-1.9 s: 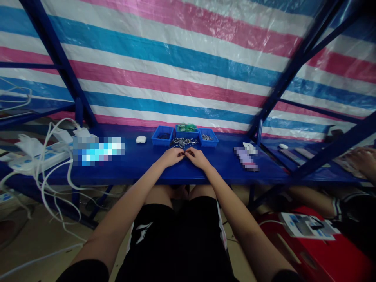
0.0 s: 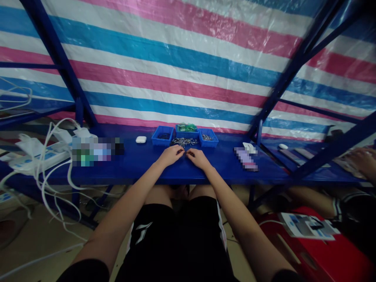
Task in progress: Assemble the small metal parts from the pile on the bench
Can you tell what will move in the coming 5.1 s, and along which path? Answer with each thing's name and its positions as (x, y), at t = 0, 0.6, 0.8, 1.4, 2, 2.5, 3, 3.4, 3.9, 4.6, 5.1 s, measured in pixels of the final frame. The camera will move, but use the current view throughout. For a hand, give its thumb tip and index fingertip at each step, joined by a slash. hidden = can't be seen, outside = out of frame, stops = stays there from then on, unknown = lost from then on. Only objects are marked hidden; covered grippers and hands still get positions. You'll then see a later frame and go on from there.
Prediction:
small dark metal part: (184, 151) (185, 151) (185, 151) (185, 152) (182, 149) (164, 139) hidden hidden hidden hidden hidden
left hand: (183, 152)/(184, 152) (183, 152)/(184, 152) (184, 152)/(184, 152) (184, 154)/(185, 153) (182, 151)/(182, 151) (166, 140)/(165, 140) (171, 143)/(171, 143) (175, 150)/(174, 149) stops

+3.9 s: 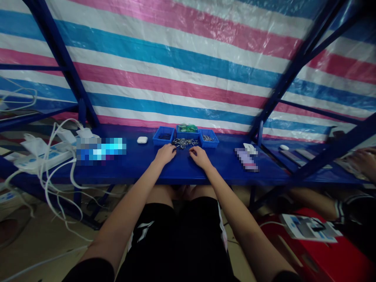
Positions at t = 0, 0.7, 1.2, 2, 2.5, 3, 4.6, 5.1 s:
thin silver metal pin: hidden hidden (178, 147) (185, 152) stops
left hand: (176, 151)/(177, 149) (176, 149)/(175, 148) (176, 148)/(176, 149) (183, 151)/(185, 151) (186, 154)/(187, 153) (184, 154)/(185, 153) (234, 182)/(234, 182) unknown

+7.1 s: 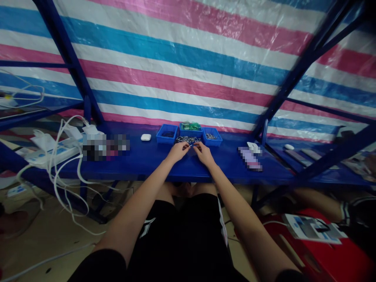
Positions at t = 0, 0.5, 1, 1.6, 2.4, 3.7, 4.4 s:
thin silver metal pin: (192, 146) (192, 147) (192, 146) (191, 147) (192, 147) (207, 136) hidden
right hand: (194, 148)/(193, 145) (194, 148)/(193, 149) (197, 147)/(195, 148) (194, 151)/(192, 151) (195, 150)/(192, 150) (201, 145)/(203, 135) (198, 149)/(194, 149)

